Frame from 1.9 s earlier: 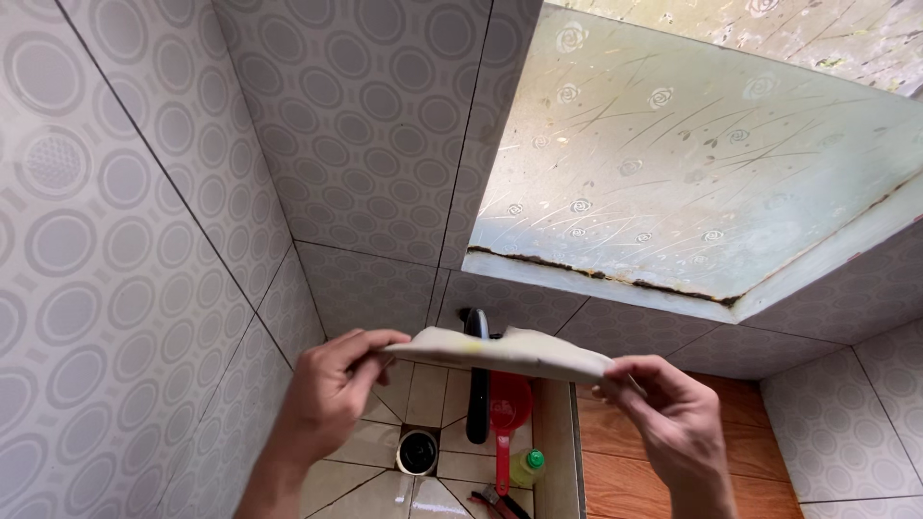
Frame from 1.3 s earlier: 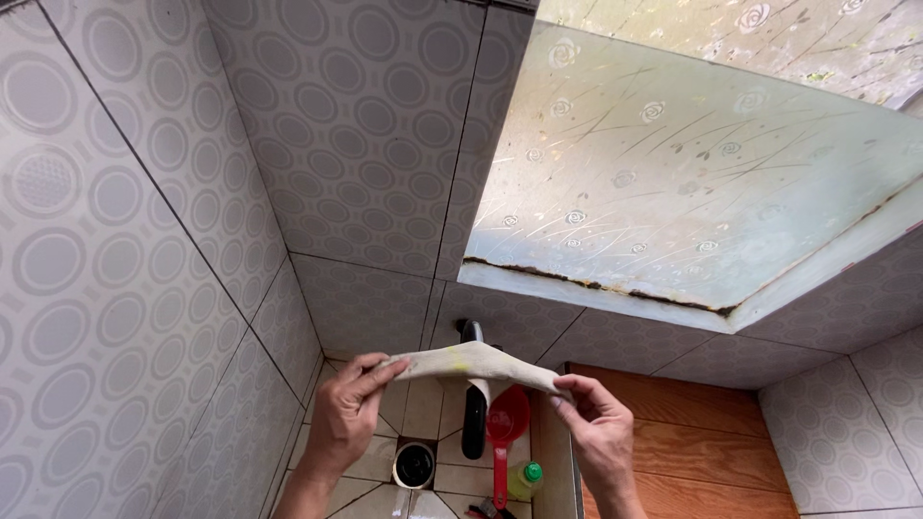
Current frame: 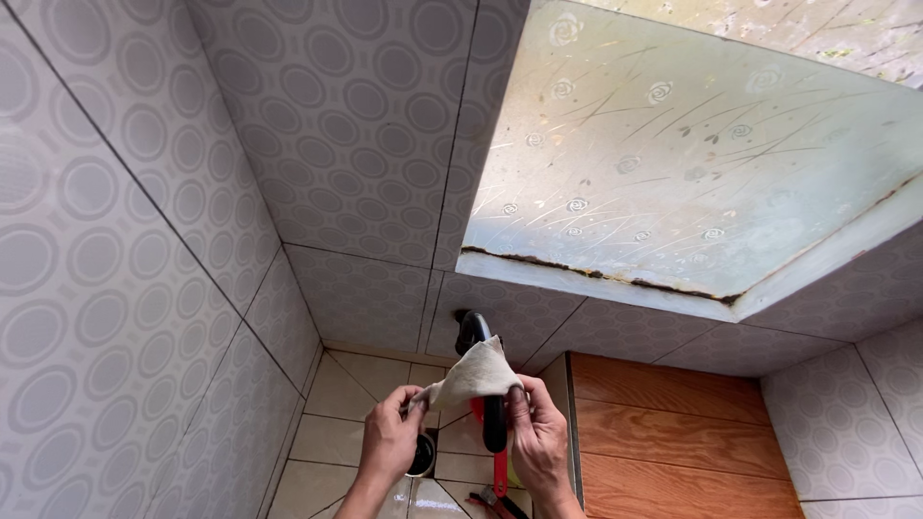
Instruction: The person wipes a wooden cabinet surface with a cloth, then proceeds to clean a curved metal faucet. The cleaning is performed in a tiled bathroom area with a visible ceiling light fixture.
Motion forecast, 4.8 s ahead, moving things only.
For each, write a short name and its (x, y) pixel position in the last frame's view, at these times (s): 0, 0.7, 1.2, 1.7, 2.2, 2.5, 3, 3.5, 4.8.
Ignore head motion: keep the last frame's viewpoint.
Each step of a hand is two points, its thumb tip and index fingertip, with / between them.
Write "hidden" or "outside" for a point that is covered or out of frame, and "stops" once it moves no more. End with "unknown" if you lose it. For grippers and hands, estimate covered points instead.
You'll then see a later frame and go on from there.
off-white cloth: (473, 376) (467, 383) (458, 371) (460, 371) (476, 348) (463, 329) (466, 312) (466, 311) (448, 333)
curved black faucet spout: (490, 389) (492, 382) (489, 381) (469, 376) (483, 378) (483, 375) (482, 375) (486, 373) (481, 380)
left hand: (422, 397)/(430, 397) (422, 383)/(427, 384) (404, 373)/(409, 376) (412, 357)/(420, 351) (432, 346)/(441, 345) (419, 351)/(426, 356) (420, 364)/(423, 368) (424, 363)/(424, 365) (420, 365)/(417, 363)
right hand: (517, 391)/(499, 385) (514, 383)/(497, 383) (509, 389)/(488, 395) (516, 380)/(499, 385) (513, 360)/(497, 371) (507, 340)/(493, 352) (503, 333)/(486, 341) (508, 333)/(491, 341) (501, 343)/(489, 358)

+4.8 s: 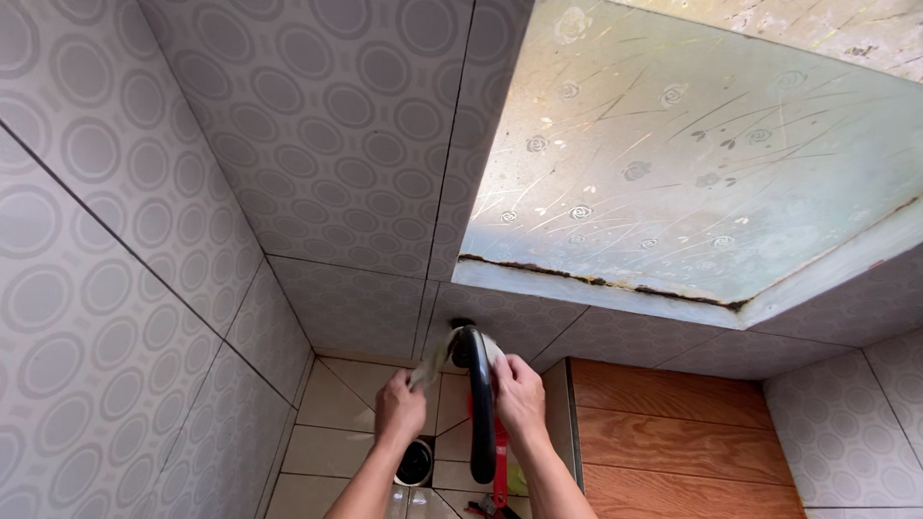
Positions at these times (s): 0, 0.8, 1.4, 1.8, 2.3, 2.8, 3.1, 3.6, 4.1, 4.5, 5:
off-white cloth: (447, 346) (480, 376) (466, 378) (480, 372) (471, 352) (478, 352) (466, 344) (466, 326) (467, 323) (473, 326) (489, 356)
curved black faucet spout: (482, 399) (487, 408) (471, 407) (502, 408) (490, 402) (469, 402) (476, 401) stops
left hand: (418, 379)/(414, 376) (404, 425)/(417, 416) (404, 395)/(409, 398) (427, 373)/(440, 365) (417, 357)/(429, 357) (411, 381)/(419, 383) (413, 370)/(417, 369) (413, 374)/(415, 373) (412, 366)/(417, 370) (438, 355)/(440, 355) (442, 355)/(445, 355)
right hand: (503, 360)/(490, 375) (571, 387)/(554, 395) (529, 388)/(511, 392) (525, 383)/(506, 385) (519, 394)/(497, 406) (548, 353)/(531, 358) (522, 358)/(505, 367) (526, 354)/(507, 359) (514, 358)/(497, 362) (517, 387)/(506, 393) (516, 391)/(506, 405)

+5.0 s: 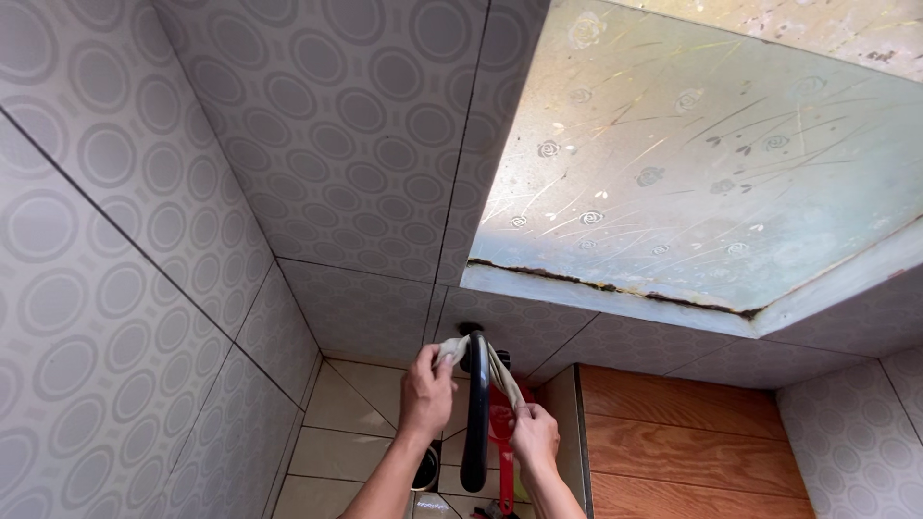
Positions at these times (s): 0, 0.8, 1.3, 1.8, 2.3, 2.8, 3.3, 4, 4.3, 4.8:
off-white cloth: (492, 362) (495, 309) (485, 413) (468, 433) (482, 442) (494, 418) (480, 403) (464, 396) (473, 373) (478, 343)
curved black faucet spout: (479, 405) (481, 415) (481, 415) (472, 418) (501, 415) (496, 418) (503, 418) (474, 413) stops
left hand: (444, 362)/(448, 361) (456, 322)/(470, 319) (387, 427)/(398, 415) (423, 437)/(428, 442) (435, 440)/(442, 424) (435, 430)/(446, 427) (426, 410)/(438, 400) (407, 384)/(420, 371) (429, 374)/(439, 377) (433, 364)/(440, 365)
right hand: (520, 397)/(510, 411) (551, 337)/(532, 337) (597, 419)/(575, 420) (500, 471)/(490, 466) (496, 452)/(486, 452) (526, 439)/(506, 440) (501, 418)/(486, 423) (529, 393)/(511, 403) (520, 389)/(504, 402) (523, 387)/(508, 400)

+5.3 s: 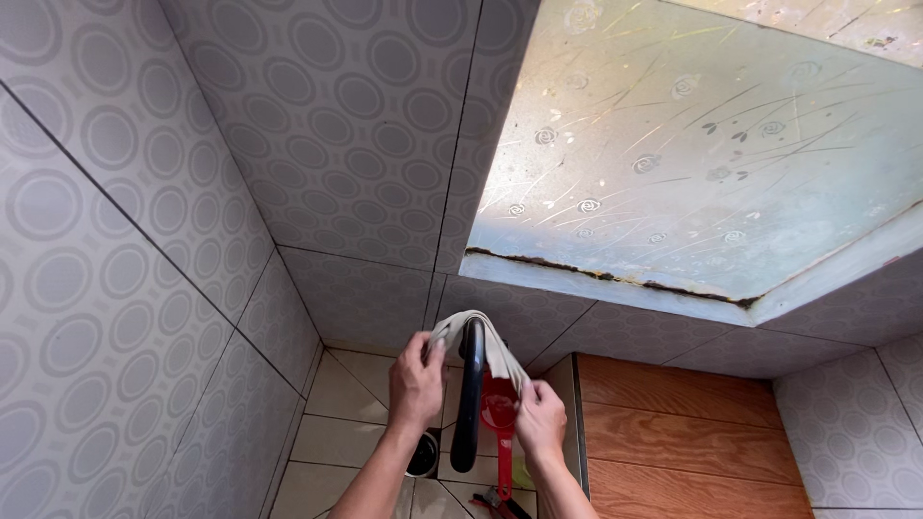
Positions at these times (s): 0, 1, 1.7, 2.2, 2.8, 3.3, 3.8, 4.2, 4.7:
off-white cloth: (476, 319) (442, 369) (485, 353) (479, 338) (485, 354) (483, 335) (485, 349) (485, 354) (477, 334)
left hand: (436, 346)/(443, 354) (422, 404)/(422, 408) (448, 354)/(447, 360) (452, 431)/(456, 445) (445, 348)/(444, 353) (441, 439)/(442, 445) (445, 332)/(447, 341) (445, 367)/(442, 371) (439, 429)/(443, 436)
right hand: (525, 376)/(513, 387) (486, 331)/(483, 348) (492, 394)/(482, 414) (490, 330)/(487, 346) (486, 415)/(479, 436) (490, 327)/(490, 340) (475, 434)/(472, 450) (505, 361)/(497, 381) (490, 326)/(488, 339)

